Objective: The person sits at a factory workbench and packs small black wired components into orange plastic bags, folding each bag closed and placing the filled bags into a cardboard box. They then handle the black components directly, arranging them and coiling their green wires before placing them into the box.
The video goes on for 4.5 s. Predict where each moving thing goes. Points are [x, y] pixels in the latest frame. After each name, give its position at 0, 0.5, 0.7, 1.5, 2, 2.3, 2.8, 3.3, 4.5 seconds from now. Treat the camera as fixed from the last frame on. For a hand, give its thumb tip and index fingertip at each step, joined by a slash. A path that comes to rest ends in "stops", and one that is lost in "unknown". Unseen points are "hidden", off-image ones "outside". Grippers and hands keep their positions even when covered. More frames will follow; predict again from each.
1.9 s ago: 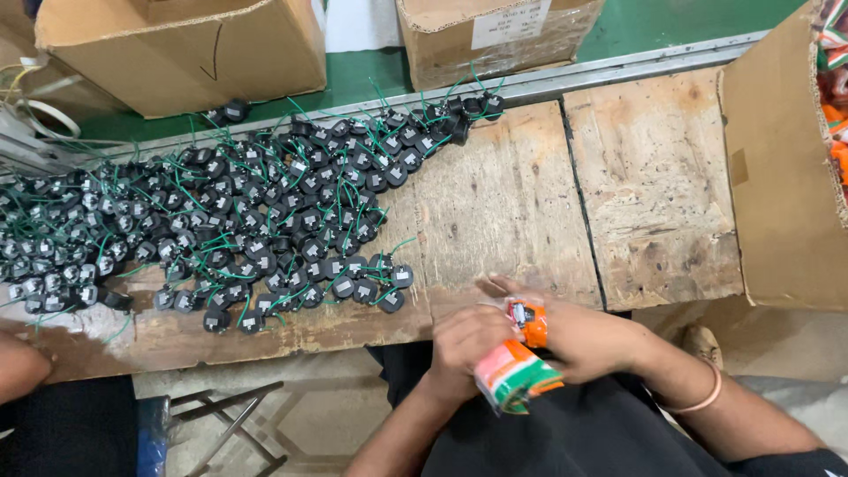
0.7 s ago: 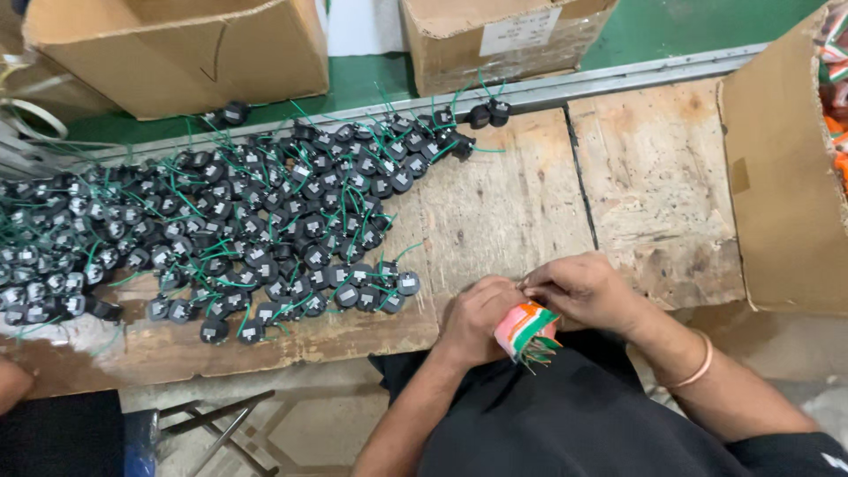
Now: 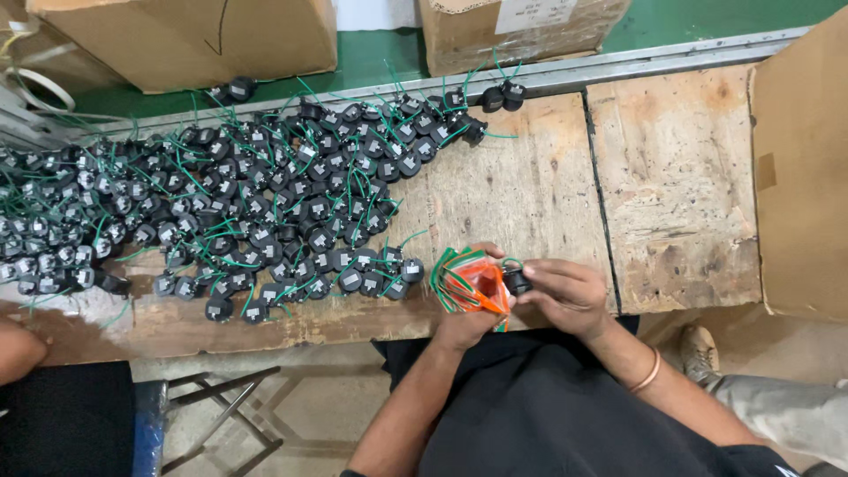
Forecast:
bunch of orange and green plastic bags: [464, 282] [505, 310] [485, 294] [472, 290] [522, 309] [453, 292] [447, 302] [480, 362] [495, 318]
orange and green plastic bag: [488, 284] [508, 291] [517, 294] hidden hidden hidden hidden hidden hidden
orange and green plastic bag: hidden hidden hidden hidden [545, 293] [536, 280] [527, 304] [528, 301] [518, 312]
black component with green wire: [517, 280] [528, 297] hidden hidden hidden hidden hidden hidden hidden
black component with green wire: [473, 131] [473, 131] [473, 131] [473, 131] [473, 131] [473, 131] [473, 131] [473, 131] [546, 306]
left hand: [514, 304]/[496, 262] [532, 311]/[501, 272] [520, 302]/[500, 267] [511, 315]/[502, 263] [549, 346]/[545, 295] [503, 303]/[466, 262] [495, 301]/[482, 295] [515, 347]/[499, 314] [517, 321]/[511, 288]
right hand: [525, 293]/[530, 267] [528, 315]/[524, 291] [522, 323]/[517, 290] outside [550, 292]/[533, 264] [588, 270]/[579, 248] [545, 284]/[559, 268] [523, 332]/[507, 301] [569, 292]/[543, 281]

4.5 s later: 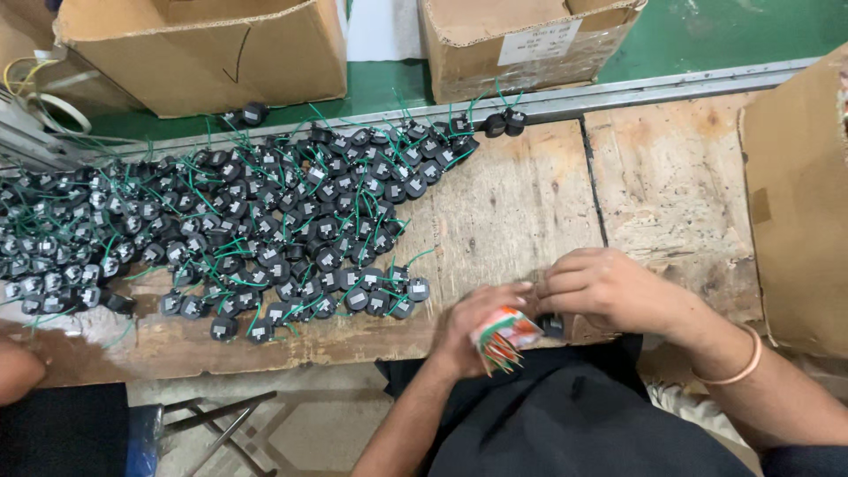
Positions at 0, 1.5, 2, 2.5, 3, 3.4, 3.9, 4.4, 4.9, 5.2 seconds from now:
bunch of orange and green plastic bags: [502, 337] [509, 331] [475, 316] [474, 304] [531, 331] [468, 304] [473, 311] [455, 302] [537, 334] [442, 350]
orange and green plastic bag: [525, 330] hidden [607, 353] hidden hidden hidden hidden hidden hidden hidden
black component with green wire: [553, 325] [528, 304] hidden hidden hidden hidden hidden hidden hidden hidden
left hand: [523, 340]/[517, 307] [533, 327]/[501, 286] [521, 352]/[510, 303] [514, 333]/[503, 277] [565, 351]/[555, 301] [506, 324]/[500, 286] [511, 331]/[506, 292] [500, 318]/[484, 276] [556, 385]/[559, 352] [504, 340]/[466, 296]
right hand: [575, 311]/[549, 299] [525, 320]/[524, 297] [635, 366]/[637, 357] outside [644, 318]/[648, 274] unknown

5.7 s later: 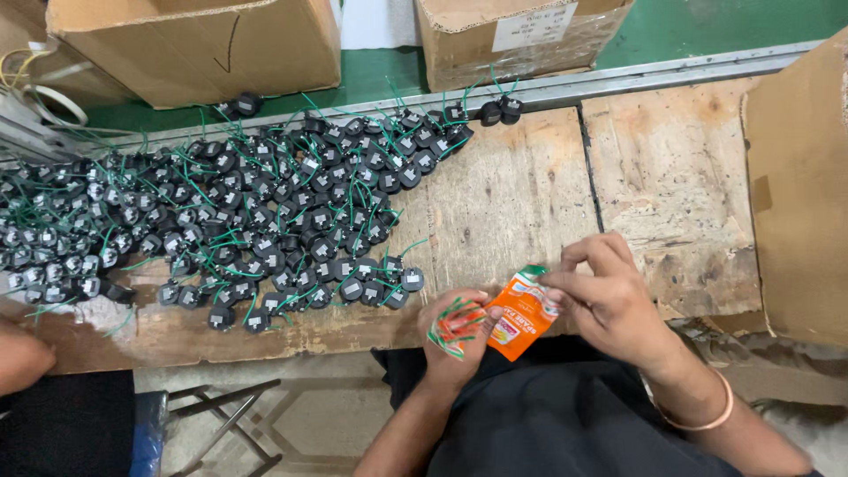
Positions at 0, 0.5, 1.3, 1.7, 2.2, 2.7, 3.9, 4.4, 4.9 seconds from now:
bunch of orange and green plastic bags: [457, 326] [470, 359] [458, 331] [450, 331] [443, 303] [483, 316] [449, 310] [513, 308] [509, 328]
orange and green plastic bag: [522, 314] [521, 329] [473, 316] [465, 308] [483, 320] [501, 304] hidden hidden hidden
black component with green wire: hidden hidden hidden [444, 245] [499, 296] [534, 314] hidden hidden hidden
left hand: [499, 311]/[482, 298] [506, 347]/[481, 302] [476, 324]/[450, 295] [469, 313]/[435, 297] [500, 321]/[479, 291] [508, 310]/[470, 275] [493, 327]/[484, 290] [553, 346]/[547, 295] [530, 371]/[536, 328]
right hand: [559, 298]/[549, 279] [553, 346]/[523, 326] [477, 220]/[465, 177] [464, 247]/[462, 240] [510, 315]/[512, 279] [536, 313]/[522, 297] outside [605, 349]/[598, 293] [544, 317]/[539, 279]

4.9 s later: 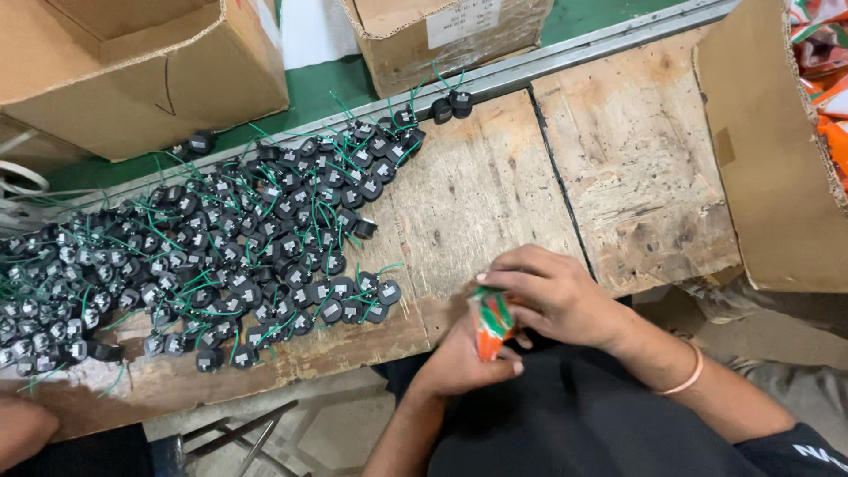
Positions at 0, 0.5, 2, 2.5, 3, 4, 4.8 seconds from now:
bunch of orange and green plastic bags: [489, 325] [440, 335] [460, 312] [434, 326] [432, 324] [456, 318] [438, 316]
orange and green plastic bag: [496, 309] [509, 319] [473, 306] [449, 313] [446, 310] [473, 308] hidden
black component with green wire: [412, 138] [412, 138] [412, 138] [412, 138] [423, 167] [513, 313] hidden
left hand: [515, 365]/[516, 321] [484, 316]/[456, 304] [477, 319]/[455, 287] [454, 315]/[423, 291] [453, 317]/[421, 293] [480, 313]/[434, 285] [483, 331]/[461, 286]
right hand: [515, 311]/[502, 276] [524, 277]/[529, 264] [506, 302]/[485, 288] [422, 125]/[413, 94] [417, 159]/[412, 138] [514, 314]/[490, 298] outside

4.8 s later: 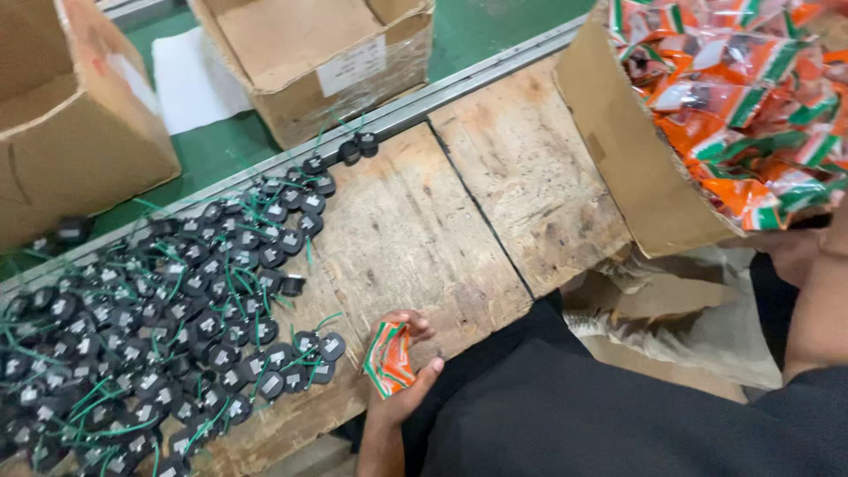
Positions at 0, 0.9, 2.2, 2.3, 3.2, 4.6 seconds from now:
bunch of orange and green plastic bags: [390, 358] [450, 352] [425, 352] [366, 357] [410, 397] [386, 358]
orange and green plastic bag: hidden [465, 339] [471, 323] [476, 300] [453, 361] [398, 337]
left hand: [437, 360]/[406, 321] [471, 370]/[456, 333] [452, 381]/[439, 336] [421, 354]/[395, 342] [438, 360]/[422, 357] [397, 340]/[377, 322]
right hand: [774, 59]/[788, 44] [470, 317]/[454, 303] [491, 298]/[480, 279] [494, 276]/[483, 258] [456, 342]/[459, 330] [355, 159]/[327, 127]

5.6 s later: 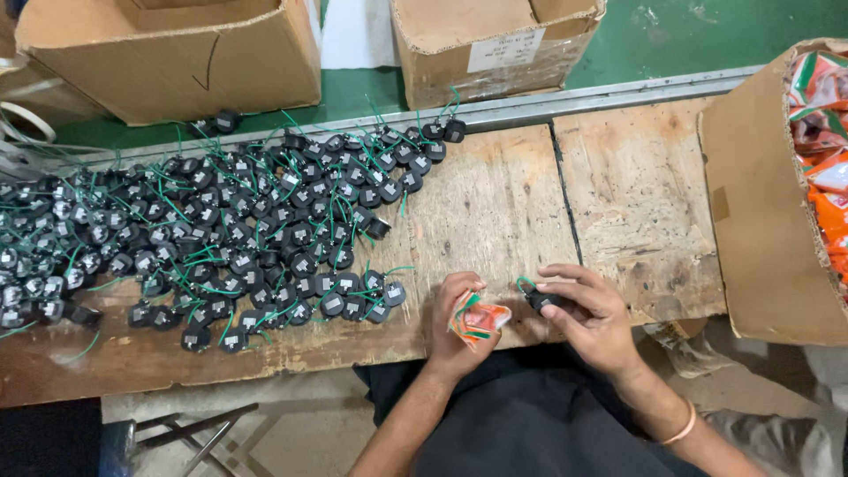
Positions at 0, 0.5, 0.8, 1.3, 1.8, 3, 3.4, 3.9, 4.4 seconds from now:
bunch of orange and green plastic bags: [473, 319] [475, 317] [482, 308] [470, 308] [463, 302] [451, 365] [422, 349] [437, 333] [437, 333]
orange and green plastic bag: [492, 318] [492, 327] [503, 317] [693, 280] hidden hidden hidden hidden hidden
orange and green plastic bag: hidden hidden hidden hidden hidden [522, 335] [497, 342] [493, 340] [496, 347]
black component with green wire: [541, 299] [497, 315] hidden hidden hidden hidden hidden hidden hidden
left hand: [495, 324]/[478, 287] [517, 325]/[479, 287] [509, 346]/[503, 291] [498, 347]/[500, 298] [496, 334]/[492, 281] [501, 338]/[489, 329] [476, 344]/[476, 331] [467, 320]/[466, 315] [473, 324]/[468, 319]
right hand: [547, 312]/[543, 290] [500, 335]/[496, 292] [514, 339]/[510, 322] [746, 301]/[745, 277] outside [514, 316]/[525, 278] [500, 333]/[513, 289] [526, 314]/[523, 304] [519, 324]/[524, 303]

